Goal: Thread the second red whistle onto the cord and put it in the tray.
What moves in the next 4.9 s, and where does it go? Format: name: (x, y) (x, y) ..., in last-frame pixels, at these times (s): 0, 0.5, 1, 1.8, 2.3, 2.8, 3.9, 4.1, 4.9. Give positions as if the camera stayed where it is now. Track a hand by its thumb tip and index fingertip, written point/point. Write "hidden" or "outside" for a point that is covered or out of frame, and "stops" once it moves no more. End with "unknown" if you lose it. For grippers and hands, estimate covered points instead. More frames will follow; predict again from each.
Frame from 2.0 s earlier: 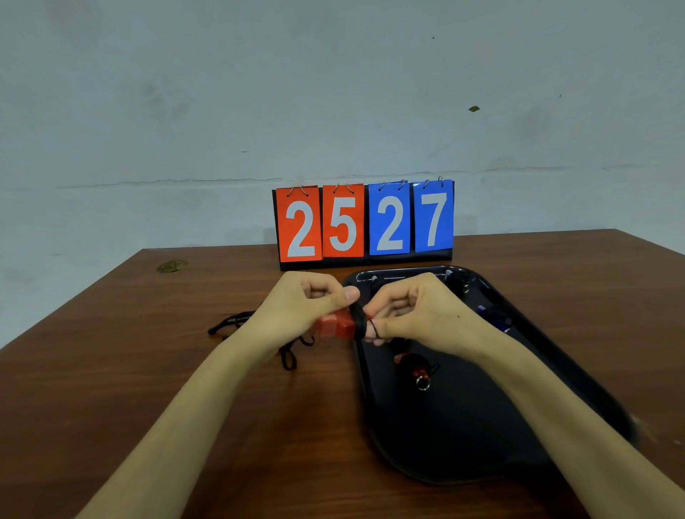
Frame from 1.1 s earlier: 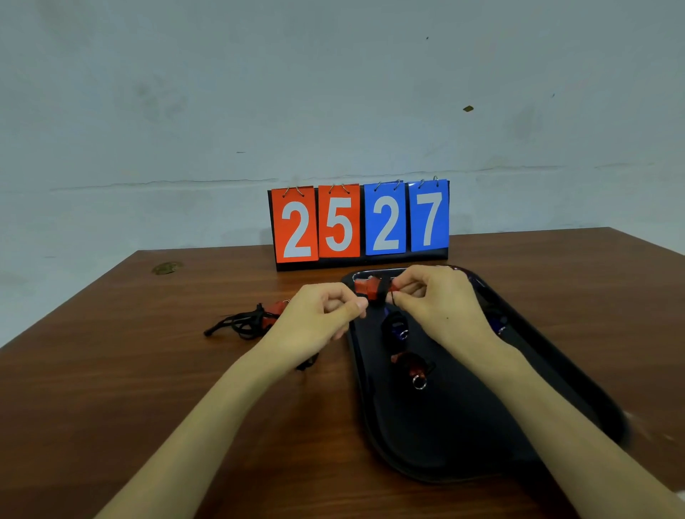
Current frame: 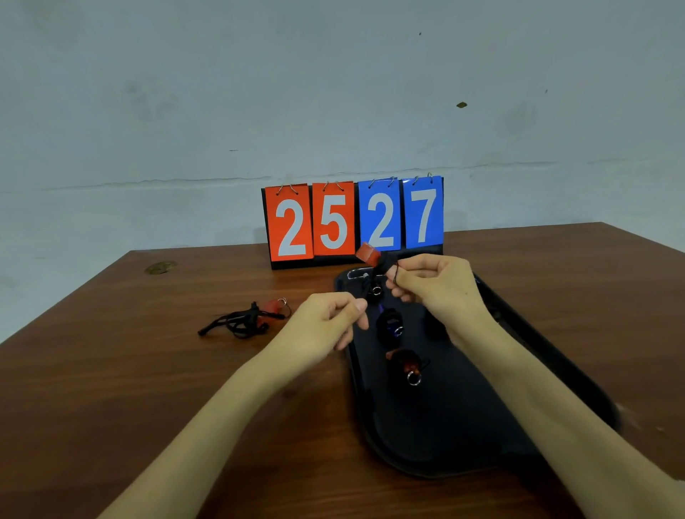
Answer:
red whistle with black cord: (380, 262) (365, 309) (351, 298) (364, 294) (354, 318) (344, 334) (357, 281) (365, 288) (357, 302)
left hand: (364, 297)/(366, 327) (373, 300)/(367, 319) (349, 269)/(342, 310) (353, 312)/(358, 302) (349, 299)/(363, 292) (343, 318)/(347, 320) (344, 291)/(356, 302) (357, 305)/(363, 293) (346, 293)/(350, 288)
right hand: (388, 271)/(388, 269) (362, 325)/(362, 319) (361, 309)/(357, 307) (370, 298)/(374, 295) (364, 322)/(361, 315) (356, 337)/(351, 334) (372, 291)/(370, 291) (376, 294)/(381, 291) (360, 305)/(362, 297)

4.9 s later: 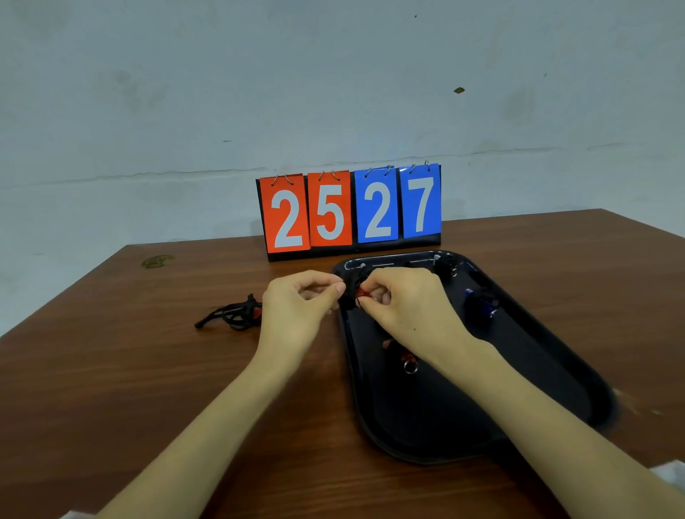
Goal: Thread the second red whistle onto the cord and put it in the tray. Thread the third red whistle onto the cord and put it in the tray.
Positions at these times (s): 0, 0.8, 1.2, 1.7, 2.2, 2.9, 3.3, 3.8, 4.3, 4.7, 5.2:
red whistle with black cord: (353, 292) (349, 295) (351, 297) (341, 302) (350, 300) (340, 302) (453, 303) (477, 351) (468, 351) (461, 352) (461, 352)
red whistle with black cord: (249, 312) (249, 312) (249, 312) (249, 312) (249, 312) (249, 312) (249, 312) (249, 312) (249, 312) (247, 302) (319, 280)
left hand: (341, 283)/(346, 277) (334, 288)/(337, 280) (344, 291)/(345, 282) (330, 288)/(343, 291) (338, 290)/(352, 283) (327, 264)/(332, 256) (435, 301)/(443, 286) (446, 330)/(461, 330) (259, 279)/(259, 268) (272, 301)/(261, 295) (299, 293)/(304, 268)
right hand: (356, 295)/(358, 287) (356, 298)/(360, 290) (354, 299)/(357, 292) (350, 306)/(352, 301) (356, 298)/(358, 294) (354, 307)/(350, 298) (478, 312)/(469, 310) (466, 354)/(465, 354) (337, 279)/(347, 304) (292, 279)/(292, 283) (349, 276)/(346, 260)

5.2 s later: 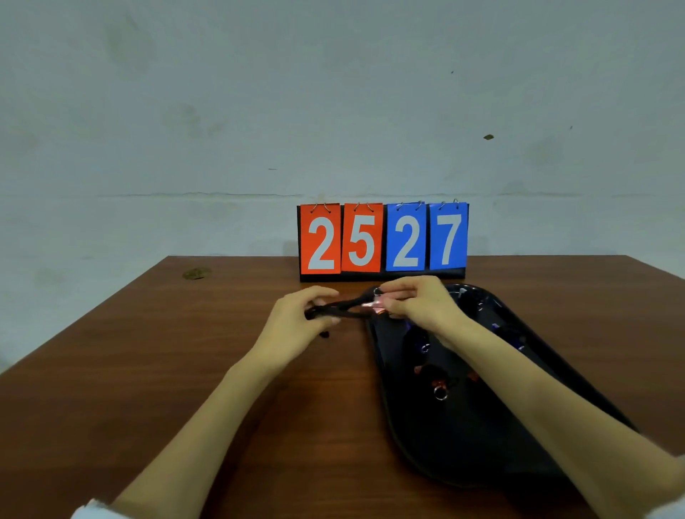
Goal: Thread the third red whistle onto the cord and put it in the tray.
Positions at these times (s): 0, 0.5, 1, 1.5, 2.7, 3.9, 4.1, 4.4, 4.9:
red whistle with black cord: (372, 304) (450, 275) (477, 273) (424, 266) (408, 322) (403, 331) (386, 342) (395, 315) (413, 302)
left hand: (336, 314)/(342, 291) (276, 294)/(275, 293) (277, 309)/(276, 305) (301, 311)/(313, 301) (382, 320)/(391, 315) (392, 328)/(393, 326) (386, 318)/(384, 321) (383, 303)/(381, 337) (392, 328)/(393, 343)
right hand: (382, 302)/(380, 286) (443, 274)/(438, 269) (477, 265)/(469, 263) (414, 252)/(408, 261) (392, 334)/(384, 315) (392, 343)/(393, 330) (385, 358)/(386, 344) (393, 336)/(392, 323) (409, 314)/(414, 306)

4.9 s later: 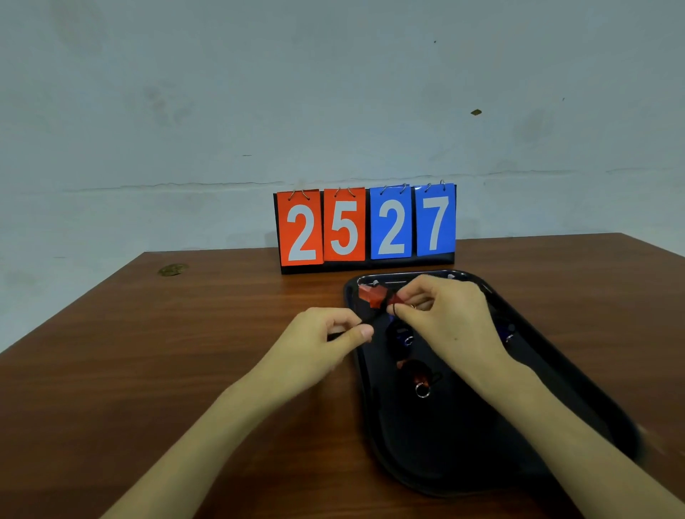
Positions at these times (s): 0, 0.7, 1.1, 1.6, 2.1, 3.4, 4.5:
red whistle with black cord: (380, 297) (352, 333) (372, 280) (380, 329) (336, 352) (358, 324) (363, 334)
left hand: (370, 323)/(371, 338) (360, 301)/(351, 331) (365, 316)/(374, 340) (385, 331)/(376, 348) (363, 309)/(352, 336) (355, 307)/(350, 296) (358, 328)/(364, 330)
right hand: (389, 306)/(394, 297) (373, 345)/(372, 334) (384, 300)/(386, 293) (379, 333)/(379, 325) (357, 357)/(358, 348) (363, 332)/(367, 321) (375, 348)/(379, 344)

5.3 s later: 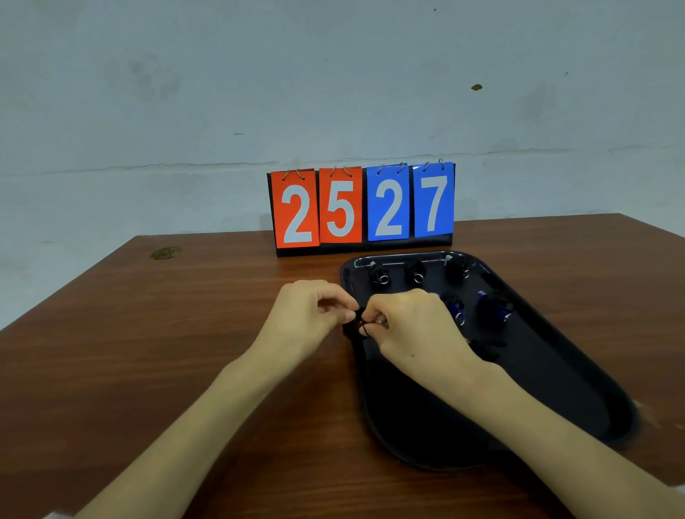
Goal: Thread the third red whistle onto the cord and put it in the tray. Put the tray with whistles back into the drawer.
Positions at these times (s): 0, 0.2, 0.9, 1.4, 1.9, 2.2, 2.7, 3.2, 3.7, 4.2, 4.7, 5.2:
red whistle with black cord: (358, 324) (356, 325) (441, 293) (543, 344) (537, 350) (533, 353) (528, 358) stops
black plastic tray: (471, 351) (471, 351) (471, 351) (471, 351) (471, 351) (471, 351) (471, 351) (466, 353) (591, 387) hidden hidden hidden
left hand: (351, 310)/(361, 303) (350, 307)/(358, 308) (430, 289)/(455, 274) (463, 320)/(467, 314) (450, 348)/(444, 343) (432, 341)/(433, 345) (347, 286)/(356, 297) (349, 316)/(351, 315) (427, 304)/(427, 303) outside outside outside
right hand: (357, 318)/(360, 314) (357, 319)/(359, 317) (468, 300)/(459, 292) (519, 343)/(531, 309) (483, 357)/(470, 315) (467, 367)/(455, 332) (529, 290)/(526, 299) (528, 307)/(532, 315) outside unknown

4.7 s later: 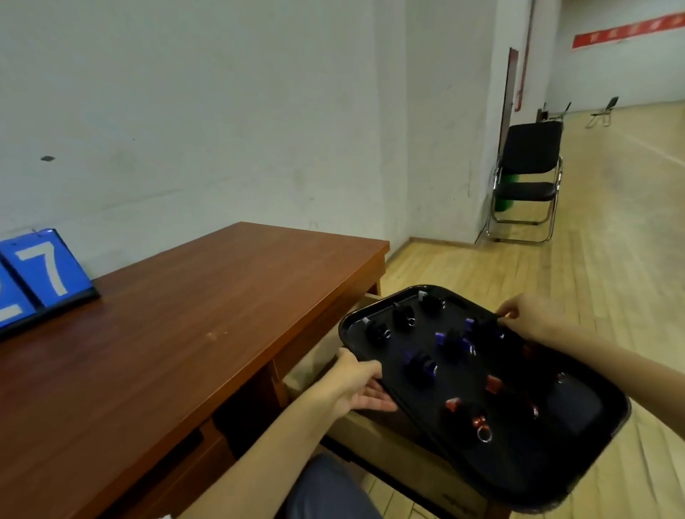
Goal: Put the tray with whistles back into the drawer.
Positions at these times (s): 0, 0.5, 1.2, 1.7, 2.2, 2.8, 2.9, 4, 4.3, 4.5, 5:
black plastic tray: (484, 384) (452, 369) (414, 364) (407, 368) (411, 387) stops
wooden drawer with black handle: (428, 444) (428, 444) (428, 444) (428, 444) (428, 444) (428, 444) (428, 444) (415, 398) (410, 393) (397, 391) (346, 369)
left hand: (389, 380)/(357, 350) (372, 378)/(348, 359) (345, 383)/(322, 365) (364, 390)/(358, 390) (373, 404)/(367, 402) (382, 400)/(401, 382) (384, 406)/(401, 389) (519, 372)/(532, 362) (537, 419)/(541, 401) (510, 405)/(522, 394) (378, 361)/(388, 358)
right hand: (500, 321)/(498, 318) (464, 318)/(464, 314) (422, 317)/(420, 312) (430, 328)/(425, 322) (430, 345)/(422, 341) (391, 362)/(386, 354) (390, 363)/(385, 358) (557, 371)/(551, 369) (520, 425)/(521, 425) (499, 417)/(500, 417) (391, 366)/(397, 369)

